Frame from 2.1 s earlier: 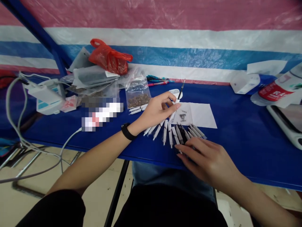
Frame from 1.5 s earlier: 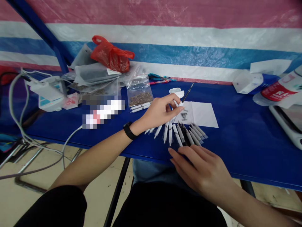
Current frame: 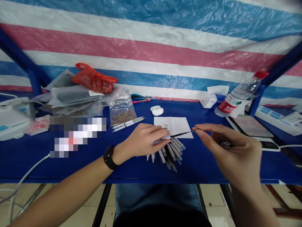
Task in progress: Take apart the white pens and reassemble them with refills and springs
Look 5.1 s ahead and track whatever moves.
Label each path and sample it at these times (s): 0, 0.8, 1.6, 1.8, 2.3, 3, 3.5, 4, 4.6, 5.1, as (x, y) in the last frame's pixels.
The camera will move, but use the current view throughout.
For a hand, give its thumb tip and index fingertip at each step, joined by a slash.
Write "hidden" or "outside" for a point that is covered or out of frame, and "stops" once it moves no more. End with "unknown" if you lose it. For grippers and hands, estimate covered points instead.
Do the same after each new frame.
grey pen grip section: (225, 144) (225, 145) (216, 143) (212, 142) (207, 140) (212, 132) (201, 129) (202, 129) (200, 131) (195, 131)
right hand: (198, 131)/(196, 130) (200, 130)/(196, 129) (193, 133)/(189, 132) (191, 133)/(187, 132) (186, 135)/(184, 134) (221, 115)/(207, 116) (214, 118)/(204, 119) (216, 117)/(205, 117) (214, 118)/(202, 119) (206, 119)/(195, 121)

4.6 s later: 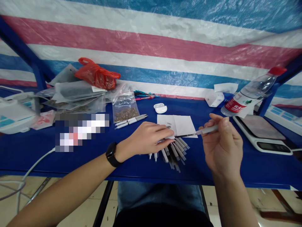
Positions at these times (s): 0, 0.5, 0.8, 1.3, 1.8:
white pen: (169, 137) (169, 137) (169, 134) (174, 136) (176, 136)
black pen refill: (185, 136) (184, 135) (178, 132) hidden hidden
grey pen grip section: (208, 131) (203, 130) (186, 132) (185, 138) (188, 137)
left hand: (173, 139)/(170, 138) (174, 139)/(170, 138) (173, 134)/(172, 133) (175, 138)/(172, 136) (175, 138)/(175, 133)
right hand: (225, 117)/(210, 118) (215, 117)/(203, 120) (191, 127)/(187, 122) (189, 125)/(189, 147) (185, 135)/(187, 141)

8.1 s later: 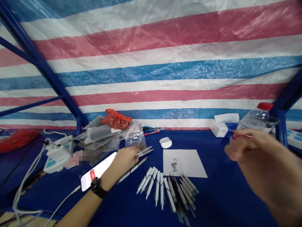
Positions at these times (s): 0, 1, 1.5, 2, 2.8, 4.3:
white pen: (143, 154) (174, 161) (169, 163) (138, 156) (132, 162) (132, 162)
white pen: (144, 180) (144, 180) (144, 180) (144, 180) (145, 173) (155, 147)
grey pen grip section: hidden hidden hidden (190, 182) (191, 168) (174, 166)
left hand: (134, 156)/(139, 157) (181, 162)/(176, 175) (166, 153)/(169, 160) (133, 155)/(135, 153) (133, 176)/(138, 178) (150, 149)/(154, 148)
right hand: (250, 136)/(227, 135) (183, 153)/(183, 160) (176, 155)/(172, 160) (187, 173)/(192, 181) (192, 173)/(193, 171) (168, 172)/(171, 175)

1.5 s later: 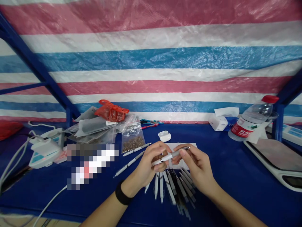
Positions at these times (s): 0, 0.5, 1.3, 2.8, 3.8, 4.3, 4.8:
white pen: (169, 156) (136, 149) (129, 155) stops
white pen: (142, 174) (142, 174) (143, 166) (154, 140) (169, 157) (160, 148) (157, 144)
black pen refill: hidden hidden hidden hidden (186, 145) (168, 140) (165, 137)
grey pen grip section: hidden (190, 175) (191, 161) (174, 160) (211, 140) hidden hidden
left hand: (168, 146)/(171, 153) (131, 148)/(133, 146) (131, 169)/(136, 171) (149, 142)/(153, 141) (174, 158)/(170, 166) (165, 147)/(160, 156) (162, 144)/(157, 152)
right hand: (180, 149)/(173, 153) (187, 166)/(192, 173) (192, 166)/(193, 164) (168, 165)/(171, 168) (201, 133)/(201, 140) (183, 137)/(180, 142) (175, 151)/(174, 152)

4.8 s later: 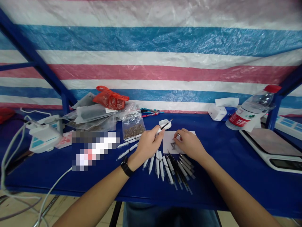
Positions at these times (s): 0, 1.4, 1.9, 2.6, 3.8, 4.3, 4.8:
white pen: (159, 131) (174, 143) (173, 142) (176, 145) (175, 142) (171, 138) (173, 141)
black pen refill: (167, 124) (181, 138) (179, 137) (182, 139) hidden hidden hidden
grey pen grip section: hidden (198, 126) (193, 129) (203, 124) (181, 138) (178, 135) (178, 141)
left hand: (164, 130)/(159, 138) (183, 145)/(181, 157) (181, 143)/(181, 156) (183, 146)/(181, 158) (177, 146)/(171, 154) (170, 141)/(167, 146) (169, 144)/(167, 148)
right hand: (175, 138)/(174, 139) (189, 125)/(190, 131) (184, 130)/(182, 132) (204, 119)/(201, 113) (175, 135)/(185, 142) (175, 133)/(180, 141) (179, 129)/(190, 148)

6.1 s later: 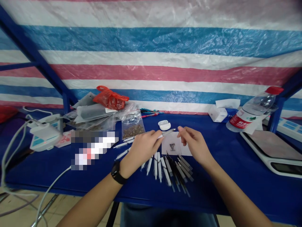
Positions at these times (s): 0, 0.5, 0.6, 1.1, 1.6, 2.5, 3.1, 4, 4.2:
white pen: (161, 135) (137, 137) stops
white pen barrel: (143, 165) (143, 165) (143, 165) (149, 146) (165, 130) (159, 133) (162, 136) (163, 138) (166, 142)
black pen refill: hidden hidden hidden hidden hidden hidden (171, 154) (184, 140) (195, 134)
left hand: (161, 139)/(159, 139) (142, 148)/(142, 147) (144, 152)/(145, 153) (144, 151)/(145, 150) (173, 133)/(171, 135) (163, 130)/(163, 133) (166, 133)/(166, 137) (170, 138)/(168, 141) (174, 144)/(173, 146)
right hand: (178, 128)/(179, 141) (175, 144)/(171, 146) (176, 144)/(172, 146) (178, 143)/(176, 144) (173, 137)/(176, 137) (169, 158)/(173, 161) (170, 158)/(174, 161) (184, 133)/(187, 137) (200, 129)/(203, 134)

